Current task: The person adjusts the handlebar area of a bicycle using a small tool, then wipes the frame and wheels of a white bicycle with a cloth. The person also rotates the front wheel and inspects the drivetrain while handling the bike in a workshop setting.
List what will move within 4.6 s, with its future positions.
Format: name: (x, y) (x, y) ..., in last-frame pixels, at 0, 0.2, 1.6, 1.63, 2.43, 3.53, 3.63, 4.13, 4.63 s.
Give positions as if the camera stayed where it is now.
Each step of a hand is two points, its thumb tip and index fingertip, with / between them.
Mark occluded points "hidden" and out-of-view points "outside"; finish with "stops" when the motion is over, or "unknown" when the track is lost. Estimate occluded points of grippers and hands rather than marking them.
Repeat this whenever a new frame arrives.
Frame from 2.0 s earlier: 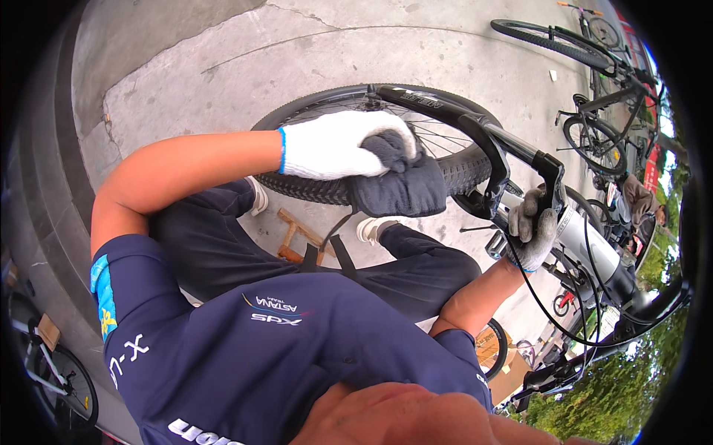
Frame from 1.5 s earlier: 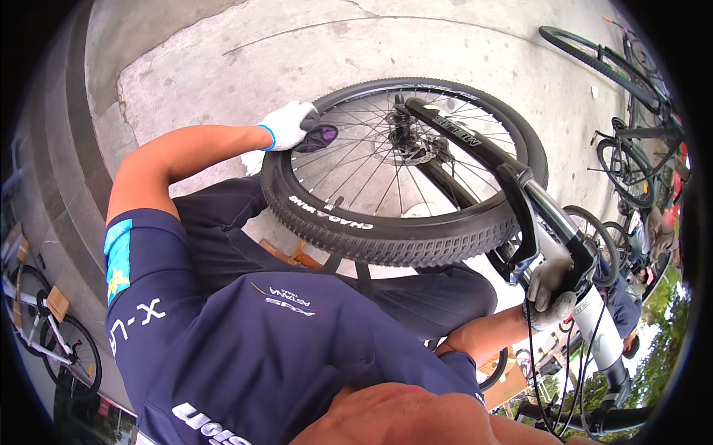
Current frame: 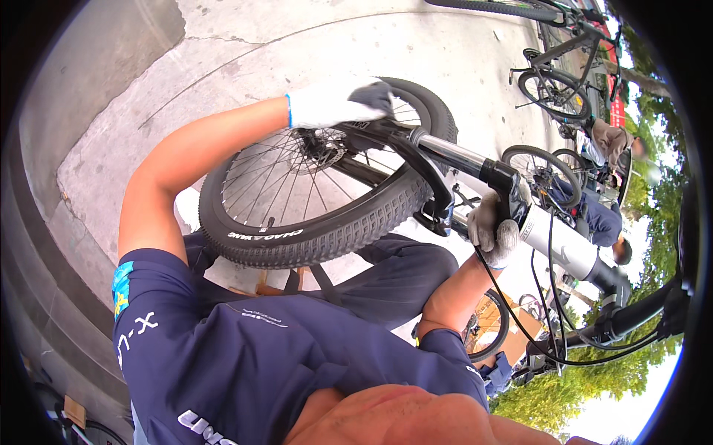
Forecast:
white mountain bicycle: (507, 211) (491, 206) (483, 199) (483, 200) (544, 185) (540, 188) (542, 185) (544, 197) (544, 189)
dark gray and purple cloth: (373, 100) (300, 98) (287, 124) (290, 123) hidden (299, 150) (301, 143) (286, 136) (322, 165)
left hand: (381, 115)/(389, 112) (301, 104)/(304, 92) (298, 149)/(311, 127) (295, 146)/(308, 126) (256, 105)/(263, 60) (308, 150)/(298, 135) (308, 143)/(298, 132) (294, 137)/(281, 134) (341, 168)/(334, 153)
right hand: (506, 229)/(511, 176) (506, 223)/(508, 170) (510, 223)/(501, 173) (509, 222)/(501, 172) (534, 136)/(515, 136) (547, 147)/(531, 147) (546, 146)/(532, 147) (550, 149)/(540, 155) (554, 140)/(543, 148)

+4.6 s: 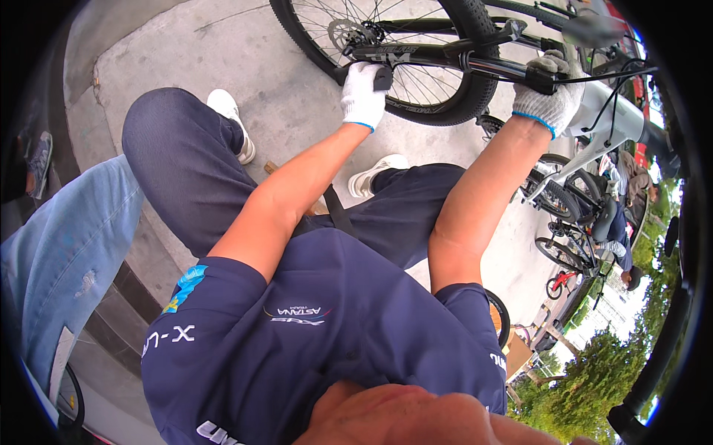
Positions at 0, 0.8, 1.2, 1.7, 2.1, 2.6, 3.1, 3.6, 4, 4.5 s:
white mountain bicycle: (574, 125) (574, 107) (574, 99) (534, 71) (504, 49) (495, 50) (489, 46) (489, 46) (489, 46) (474, 42)
dark gray and purple cloth: (368, 77) (374, 68) (392, 131) (304, 49) outside outside outside (337, 11) (436, 135) (418, 156)
left hand: (384, 84)/(381, 68) (391, 80)/(384, 76) (392, 130)/(386, 125) outside outside outside outside (376, 24)/outside (481, 219)/(575, 193) unknown
right hand: (576, 59)/(568, 62) (570, 38)/(561, 38) (557, 26)/(553, 32) outside outside unknown

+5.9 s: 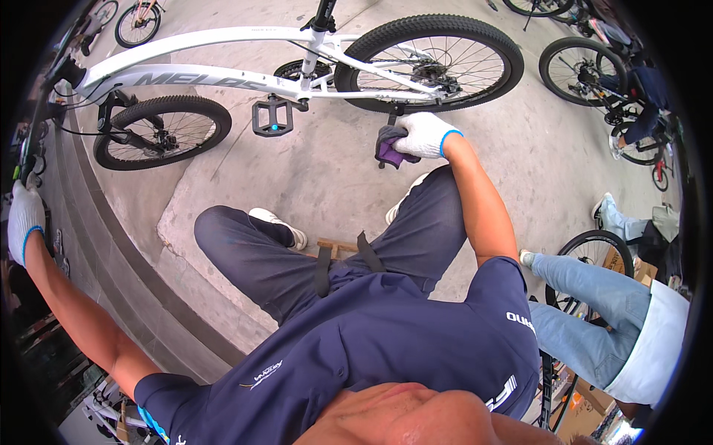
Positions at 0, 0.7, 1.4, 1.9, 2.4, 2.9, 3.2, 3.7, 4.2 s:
white mountain bicycle: (223, 78) (208, 83) (213, 94) (211, 95) (212, 96) (223, 94) (242, 80) stops
dark gray and purple cloth: (391, 147) (428, 142) (444, 125) (429, 95) (420, 92) (434, 83) (461, 74) (490, 8) (452, 10)
left hand: (27, 176)/(18, 184) (40, 163)/(33, 184) (54, 169)/(48, 193) (53, 175)/(48, 202) (48, 187)/(41, 218) (57, 168)/(40, 202) (86, 85)/(63, 77) (473, 114)/(472, 114) (437, 110)/(439, 117)
right hand: (398, 147)/(403, 142) (434, 142)/(437, 140) (452, 126)/(454, 126) (423, 85)/(432, 97) (432, 81)/(428, 83) (437, 72)/(440, 79) (462, 66)/(466, 68) (467, 18)/(472, 11) (456, 29)/(457, 13)

